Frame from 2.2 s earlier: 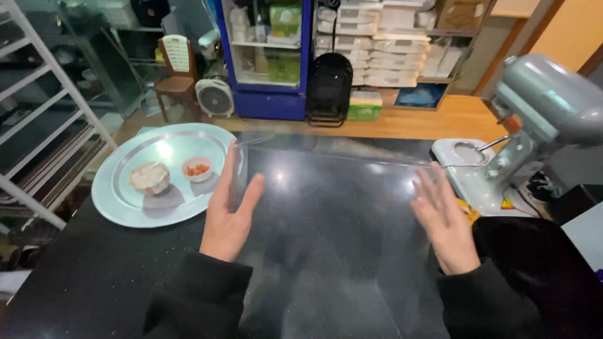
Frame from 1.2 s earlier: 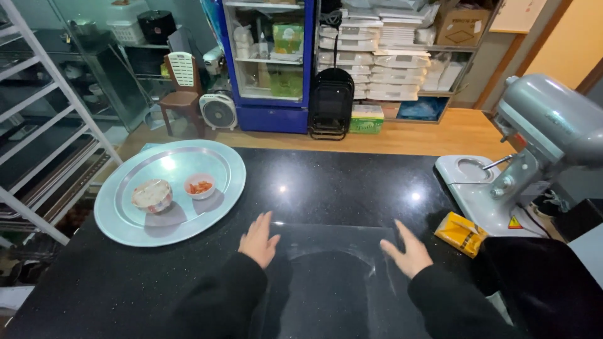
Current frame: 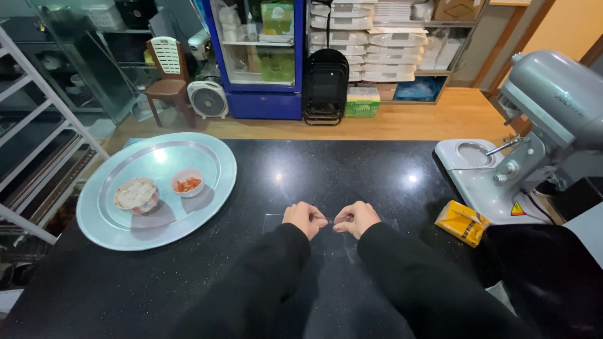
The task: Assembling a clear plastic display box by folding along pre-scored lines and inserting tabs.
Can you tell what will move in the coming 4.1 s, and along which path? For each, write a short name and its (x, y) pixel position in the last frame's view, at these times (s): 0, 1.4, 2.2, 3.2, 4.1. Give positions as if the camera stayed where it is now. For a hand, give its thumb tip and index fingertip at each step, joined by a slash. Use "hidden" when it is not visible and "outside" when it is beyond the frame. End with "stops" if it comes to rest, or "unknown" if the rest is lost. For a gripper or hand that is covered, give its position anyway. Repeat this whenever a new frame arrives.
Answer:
left hand: (326, 223)/(325, 223) (273, 206)/(272, 198) (265, 227)/(261, 223) (272, 264)/(261, 259) (260, 337)/(275, 310)
right hand: (334, 230)/(336, 223) (383, 213)/(382, 212) (388, 226)/(391, 216) (395, 267)/(397, 262) outside/(394, 308)

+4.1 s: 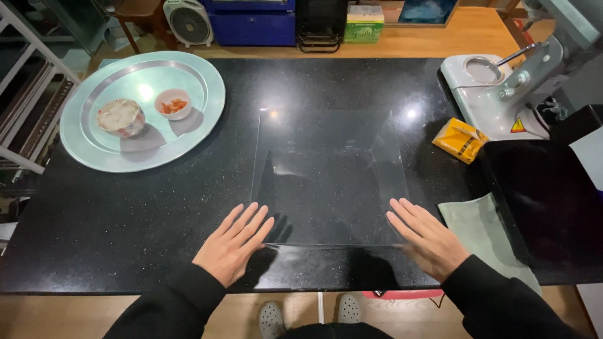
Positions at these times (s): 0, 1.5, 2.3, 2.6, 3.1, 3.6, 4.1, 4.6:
clear plastic display box: (330, 184) (323, 167) (327, 174) (326, 172) (331, 178) (328, 178) (330, 177) (340, 88)
left hand: (260, 243)/(273, 219) (329, 230)/(333, 206) (276, 247)/(291, 209) (265, 230)/(282, 208) (257, 204)/(238, 188) (263, 205)/(255, 192) (278, 175)/(258, 170) (262, 141)/(228, 94)
right hand: (399, 244)/(388, 216) (335, 231)/(328, 203) (385, 247)/(373, 205) (387, 236)/(374, 207) (407, 208)/(415, 186) (400, 204)/(404, 190) (391, 180)/(398, 177) (427, 153)/(459, 109)

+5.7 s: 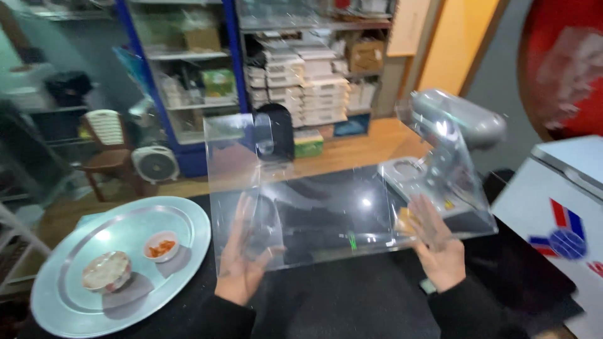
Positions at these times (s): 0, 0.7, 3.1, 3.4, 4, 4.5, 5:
clear plastic display box: (344, 193) (485, 181) outside (592, 78) (496, 45) (451, 29) (409, 10)
left hand: (275, 246)/(242, 198) (396, 239)/(372, 168) outside/(583, 90) (571, 87)/(549, 67) (466, 73)/(450, 71) (435, 55)/(418, 58) (404, 27)/(391, 37)
right hand: (410, 242)/(426, 197) (553, 275)/(583, 232) outside outside (532, 47)/(526, 43) (483, 32)/(477, 29) (432, 11)/(427, 9)

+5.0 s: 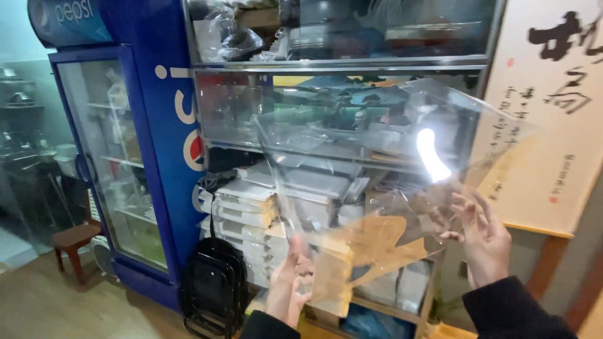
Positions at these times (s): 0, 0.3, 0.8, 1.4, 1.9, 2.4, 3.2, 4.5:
clear plastic display box: (382, 184) (365, 144) (330, 130) (322, 122) (318, 129) (323, 129) (324, 126) (330, 123)
left hand: (292, 243)/(301, 243) (314, 206)/(309, 209) (312, 156)/(308, 168) (316, 150)/(312, 167) (312, 155)/(309, 173) (321, 138)/(315, 161) (322, 141)/(314, 165) (334, 146)/(323, 153)
right hand: (469, 207)/(467, 191) (419, 144)/(413, 138) (369, 110)/(362, 113) (356, 110)/(351, 108) (354, 127)/(349, 126) (363, 115)/(360, 115) (342, 111)/(346, 102) (344, 113)/(352, 97)

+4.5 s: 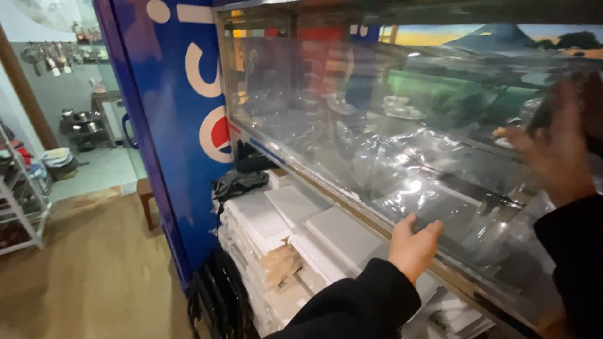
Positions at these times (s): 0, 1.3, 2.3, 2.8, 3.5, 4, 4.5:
left hand: (438, 220)/(408, 215) (214, 189)/(233, 134) unknown
right hand: (508, 129)/(563, 80) (223, 173)/(230, 200) unknown

